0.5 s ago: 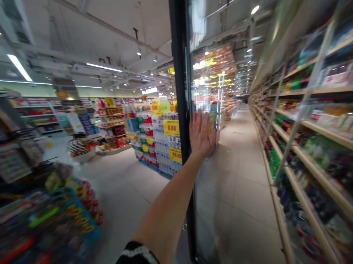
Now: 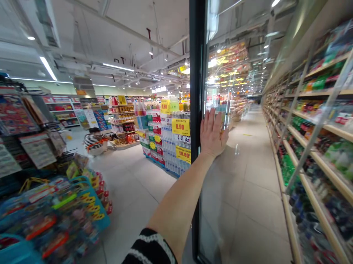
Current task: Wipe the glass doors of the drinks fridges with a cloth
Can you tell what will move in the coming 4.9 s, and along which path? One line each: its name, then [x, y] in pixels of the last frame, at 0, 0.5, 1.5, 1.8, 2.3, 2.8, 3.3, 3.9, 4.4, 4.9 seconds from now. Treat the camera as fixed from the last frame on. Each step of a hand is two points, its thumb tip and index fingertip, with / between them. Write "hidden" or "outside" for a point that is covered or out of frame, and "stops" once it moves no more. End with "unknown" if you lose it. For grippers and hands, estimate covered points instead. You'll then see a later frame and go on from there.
crumpled white cleaning cloth: hidden outside [312, 153] [338, 115] [310, 137] [293, 113] [245, 93] [223, 77] [330, 20] outside
left hand: [227, 131]/[220, 112] [228, 153]/[224, 137] [223, 150]/[222, 135] [223, 150]/[223, 137] [309, 151]/[302, 120] [291, 119]/[294, 91] [239, 97]/[242, 76] [242, 84]/[239, 59] outside outside

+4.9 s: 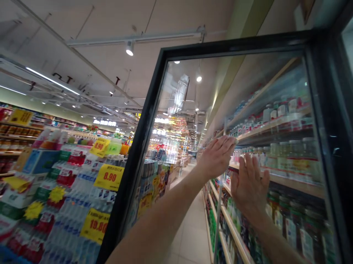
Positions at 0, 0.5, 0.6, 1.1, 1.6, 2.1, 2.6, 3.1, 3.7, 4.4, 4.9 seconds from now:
crumpled white cleaning cloth: [223, 147] [199, 156] [167, 144] [166, 161] [167, 171] [194, 189] [189, 181] [174, 168] [158, 177] [162, 170] [184, 171]
left hand: [224, 152]/[231, 141] [202, 164]/[207, 152] [180, 151]/[180, 140] [174, 167]/[173, 154] [171, 181]/[171, 167] [192, 199]/[199, 185] [192, 195]/[198, 182] [180, 179]/[183, 167] [164, 185]/[164, 171] [174, 180]/[175, 166] [189, 179]/[184, 159]
right hand: [233, 173]/[241, 155] [228, 174]/[230, 156] [226, 174]/[229, 157] [224, 174]/[227, 158] [225, 175]/[228, 159] [226, 174]/[229, 159] [227, 175]/[229, 159] [227, 175]/[229, 159] [227, 175]/[229, 159] [232, 176]/[230, 162] [241, 181]/[237, 171]

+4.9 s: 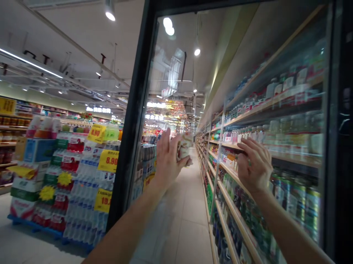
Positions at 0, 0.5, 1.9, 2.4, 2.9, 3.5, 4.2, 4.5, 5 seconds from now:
crumpled white cleaning cloth: [183, 149] [185, 141] hidden hidden [235, 188] [231, 196] [284, 201] [284, 194] [252, 167]
left hand: [188, 156]/[183, 136] [181, 157]/[177, 139] [187, 174]/[173, 151] [186, 170]/[174, 150] [182, 164]/[174, 147] [176, 185]/[172, 170] stops
right hand: [241, 154]/[237, 146] [170, 156]/[167, 141] unknown

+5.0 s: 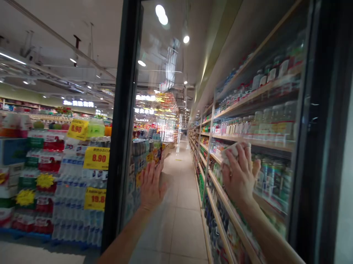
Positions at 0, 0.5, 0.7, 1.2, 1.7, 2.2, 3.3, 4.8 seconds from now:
crumpled white cleaning cloth: [236, 155] [198, 171] [221, 162] [209, 151] [192, 156] [230, 186] [269, 124] hidden
left hand: [165, 180]/[159, 166] [164, 180]/[159, 166] [164, 180]/[159, 166] [164, 180]/[159, 166] [164, 181]/[159, 166] [164, 181]/[159, 166] [163, 181]/[159, 167] [161, 169]/[150, 152]
right hand: [220, 170]/[222, 157] [195, 181]/[189, 170] [211, 173]/[209, 160] [200, 166]/[197, 154] [186, 171]/[181, 160] [220, 197]/[222, 183] [242, 135]/[251, 119] unknown

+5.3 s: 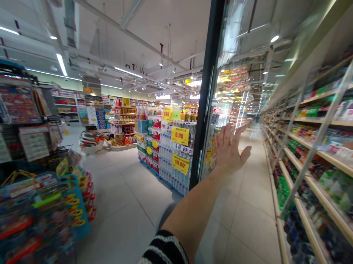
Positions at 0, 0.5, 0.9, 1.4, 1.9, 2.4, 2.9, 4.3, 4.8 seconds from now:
crumpled white cleaning cloth: hidden outside hidden outside hidden outside outside [251, 123] [246, 125]
left hand: [253, 148]/[240, 130] [246, 145]/[238, 128] [246, 145]/[239, 126] [238, 159]/[234, 142] [233, 161]/[232, 145] [237, 163]/[234, 145] [234, 159]/[233, 143] [259, 129]/[255, 111] [261, 135]/[253, 118]

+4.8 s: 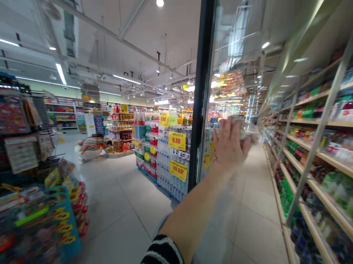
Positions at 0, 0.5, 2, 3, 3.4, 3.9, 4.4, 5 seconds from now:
crumpled white cleaning cloth: [238, 130] [227, 119] [248, 149] [241, 109] [238, 137] [255, 174] [241, 171] [267, 182]
left hand: [254, 140]/[244, 123] [251, 121]/[233, 106] [260, 158]/[252, 140] [253, 108]/[247, 98] [250, 149]/[247, 134] [251, 180]/[255, 166] [246, 182]/[248, 167] [257, 186]/[265, 171]

